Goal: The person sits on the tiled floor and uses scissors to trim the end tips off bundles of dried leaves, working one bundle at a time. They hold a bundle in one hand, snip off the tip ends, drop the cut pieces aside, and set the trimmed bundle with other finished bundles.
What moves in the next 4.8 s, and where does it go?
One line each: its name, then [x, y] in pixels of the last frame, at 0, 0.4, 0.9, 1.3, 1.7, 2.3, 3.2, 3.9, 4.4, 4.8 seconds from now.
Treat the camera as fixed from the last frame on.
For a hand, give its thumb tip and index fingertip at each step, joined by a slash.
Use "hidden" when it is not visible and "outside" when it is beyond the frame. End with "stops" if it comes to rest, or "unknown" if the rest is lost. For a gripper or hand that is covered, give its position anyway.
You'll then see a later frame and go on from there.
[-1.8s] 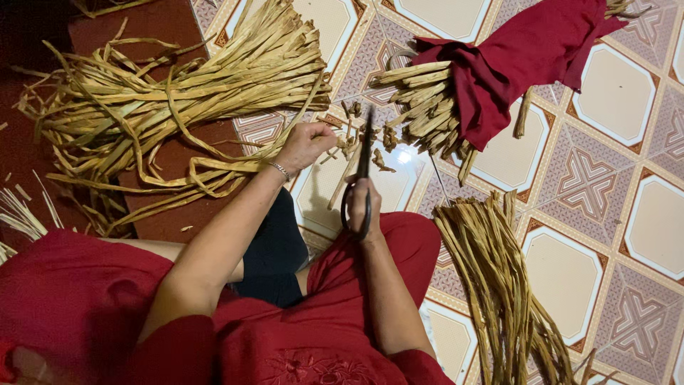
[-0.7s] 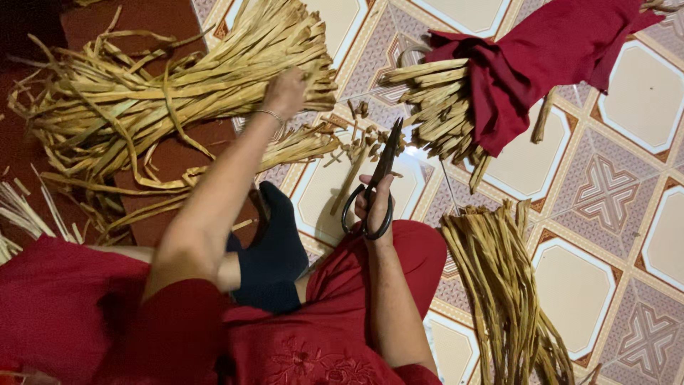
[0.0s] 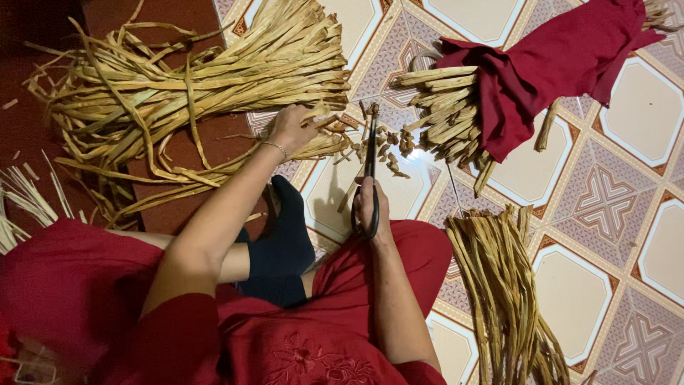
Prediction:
black scissors: [370, 175] [352, 178] [354, 176] [359, 175] [363, 174] [354, 175] [351, 180] [375, 176] [350, 177] [350, 177]
left hand: [319, 130]/[312, 119] [325, 137]/[320, 127] [329, 147]/[326, 138] [328, 144]/[324, 137] [305, 136]/[303, 133] [318, 135]/[313, 130] [322, 140]/[321, 134] [308, 152]/[308, 144] [316, 136]/[311, 127] [325, 142]/[321, 144]
right hand: [370, 179]/[356, 182] [354, 183]/[348, 178] [353, 183]/[347, 180] [358, 182]/[349, 185] [360, 178]/[351, 185] [354, 179]/[345, 182] [352, 184]/[344, 190] [377, 176]/[359, 180] [351, 180]/[341, 183] [349, 180]/[342, 181]

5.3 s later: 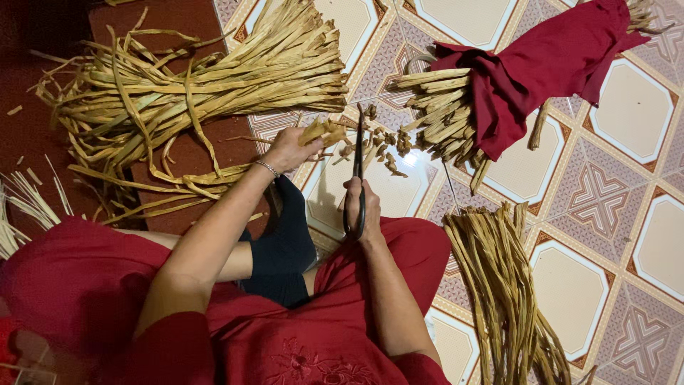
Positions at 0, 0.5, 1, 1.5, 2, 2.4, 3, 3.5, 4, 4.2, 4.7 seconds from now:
small bundle of dried leaves: [224, 178] [224, 179] [221, 184] [223, 182] [223, 181] [226, 179] [225, 177] [262, 165] [296, 156] [302, 156] [344, 141]
left hand: [323, 143]/[316, 145] [322, 150]/[316, 144] [321, 138]/[317, 132] [327, 145]/[324, 137] [326, 146]/[324, 137] [328, 143]/[324, 139] [330, 149]/[322, 133] [356, 156]/[369, 140] [347, 181]/[351, 143] [266, 164]/[246, 137] [199, 138]/[175, 96]
right hand: [357, 180]/[347, 187] [369, 174]/[353, 184] [353, 179]/[343, 177] [355, 180]/[343, 176] [354, 180]/[345, 184] [355, 179]/[346, 188] [347, 185]/[365, 166] [358, 178]/[361, 167] [408, 166]/[400, 158] [416, 163]/[407, 157] [472, 164]/[461, 157]

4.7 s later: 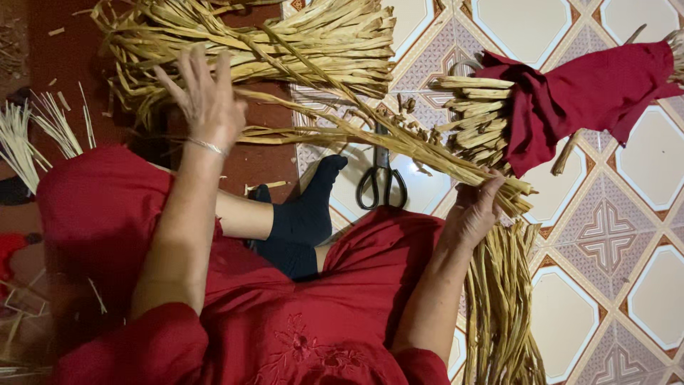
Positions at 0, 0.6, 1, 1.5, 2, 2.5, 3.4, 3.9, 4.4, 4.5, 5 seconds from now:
small bundle of dried leaves: [379, 134] [392, 184] [407, 193] [428, 219] [393, 242] [388, 249] [345, 74] [308, 100] [290, 133] stops
left hand: [239, 102]/[227, 54] [358, 143]/[374, 147] [295, 68]/[300, 73] [311, 128]/[316, 148] [367, 145]/[371, 151] [370, 170]/[377, 183] outside outside/[409, 7] [364, 91]/[356, 90] [356, 86]/[342, 94] [353, 75]/[342, 78]
right hand: [503, 180]/[492, 172] [520, 270]/[512, 264] [584, 326]/[546, 313] [569, 326]/[552, 307] [529, 380]/[513, 358] outside/[494, 382] [326, 253]/[324, 243] [328, 201]/[323, 183] [376, 173]/[392, 161] [375, 174]/[393, 163] [384, 168]/[401, 161]

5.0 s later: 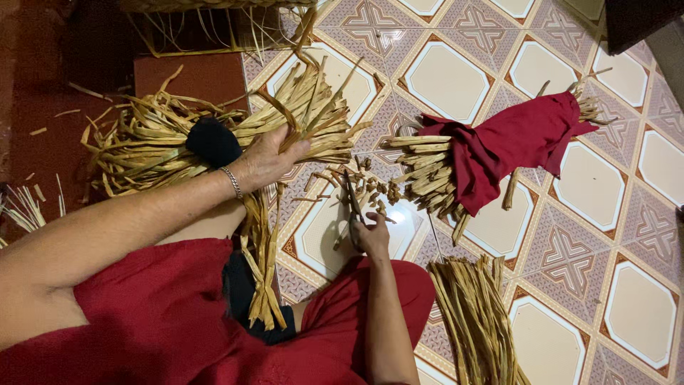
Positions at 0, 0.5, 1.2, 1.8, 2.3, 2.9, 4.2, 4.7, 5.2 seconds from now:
black scissors: [355, 211] [378, 203] [376, 208] [351, 212] [364, 212] [374, 212] [376, 211] [385, 213] [378, 208]
small bundle of dried leaves: [256, 200] [257, 199] [264, 207] [263, 208] [262, 209] [262, 214] [261, 216] [263, 215] [264, 225]
left hand: [308, 146]/[300, 149] [311, 148]/[303, 150] [318, 170]/[312, 173] [320, 168]/[317, 170] [319, 169]/[318, 167] [318, 181]/[317, 176] [310, 196]/[316, 186] [316, 187]/[331, 166] [299, 208]/[338, 201]
right hand: [352, 221]/[368, 213] [378, 217]/[364, 205] [378, 219]/[359, 209] [354, 230]/[339, 208] [362, 230]/[346, 212] [373, 230]/[358, 212] [378, 232]/[365, 207] [396, 223]/[370, 210] [397, 218]/[363, 206]

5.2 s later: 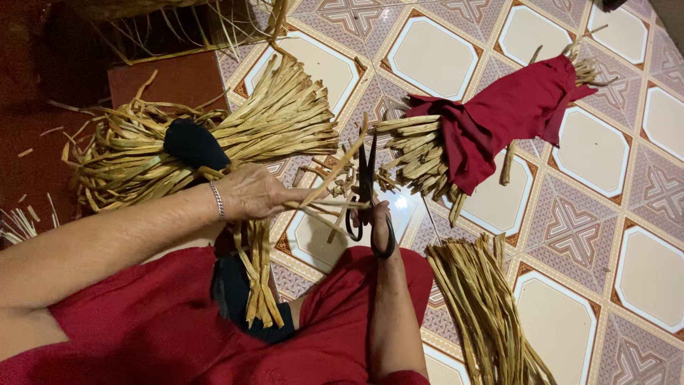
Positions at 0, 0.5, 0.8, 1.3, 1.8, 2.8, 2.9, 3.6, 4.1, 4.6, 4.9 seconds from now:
black scissors: [368, 194] [383, 193] [377, 193] [342, 199] [340, 210] stops
small bundle of dried leaves: [252, 222] [253, 224] [250, 209] [258, 198] [272, 202] [535, 321] [523, 339] [507, 366] [499, 324] stops
left hand: [287, 202]/[324, 191] [283, 205]/[322, 195] [297, 179]/[305, 146] [293, 151]/[297, 143] [328, 149]/[333, 144] [277, 174]/[291, 151] [274, 171]/[286, 149] [259, 161]/[264, 144] [262, 176]/[265, 159] [247, 221]/[255, 209] [275, 203]/[281, 197]
right hand: [387, 202]/[354, 193] [398, 198]/[368, 192] [368, 187]/[371, 188] [333, 208]/[349, 198] [298, 204]/[315, 172] outside outside outside [495, 376]/[532, 377] [454, 274]/[479, 248] [436, 241]/[447, 230]

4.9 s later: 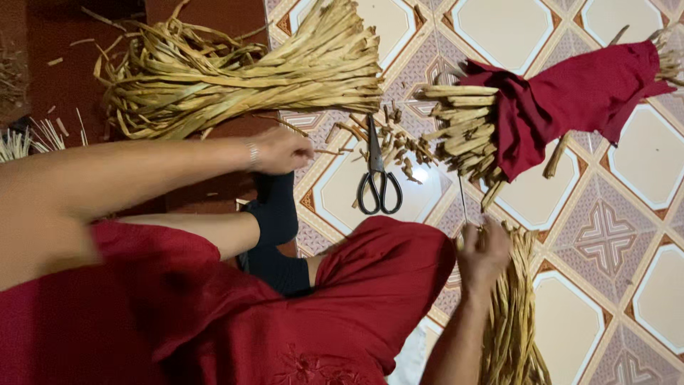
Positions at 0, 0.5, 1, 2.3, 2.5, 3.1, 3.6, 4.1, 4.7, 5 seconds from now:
black scissors: [376, 167] [375, 167] [377, 171] [400, 171] [388, 172] [388, 174] [419, 181] [397, 174] [389, 171] [391, 171]
left hand: [306, 158]/[312, 153] [306, 101]/[301, 74] [314, 103]/[307, 93] [366, 138]/[367, 133] [365, 136]/[363, 131] [365, 151]/[362, 145] [368, 171]/[367, 157] [345, 115]/[342, 117] [353, 144]/[353, 144] [354, 147]/[354, 144]
right hand: [467, 226]/[482, 217] [367, 194]/[381, 182] [370, 180]/[393, 168] [402, 177]/[384, 169] [387, 185]/[377, 171] [381, 183]/[372, 182] [418, 184]/[398, 178] [400, 177]/[379, 176] [389, 178]/[371, 176] [387, 181]/[373, 183]

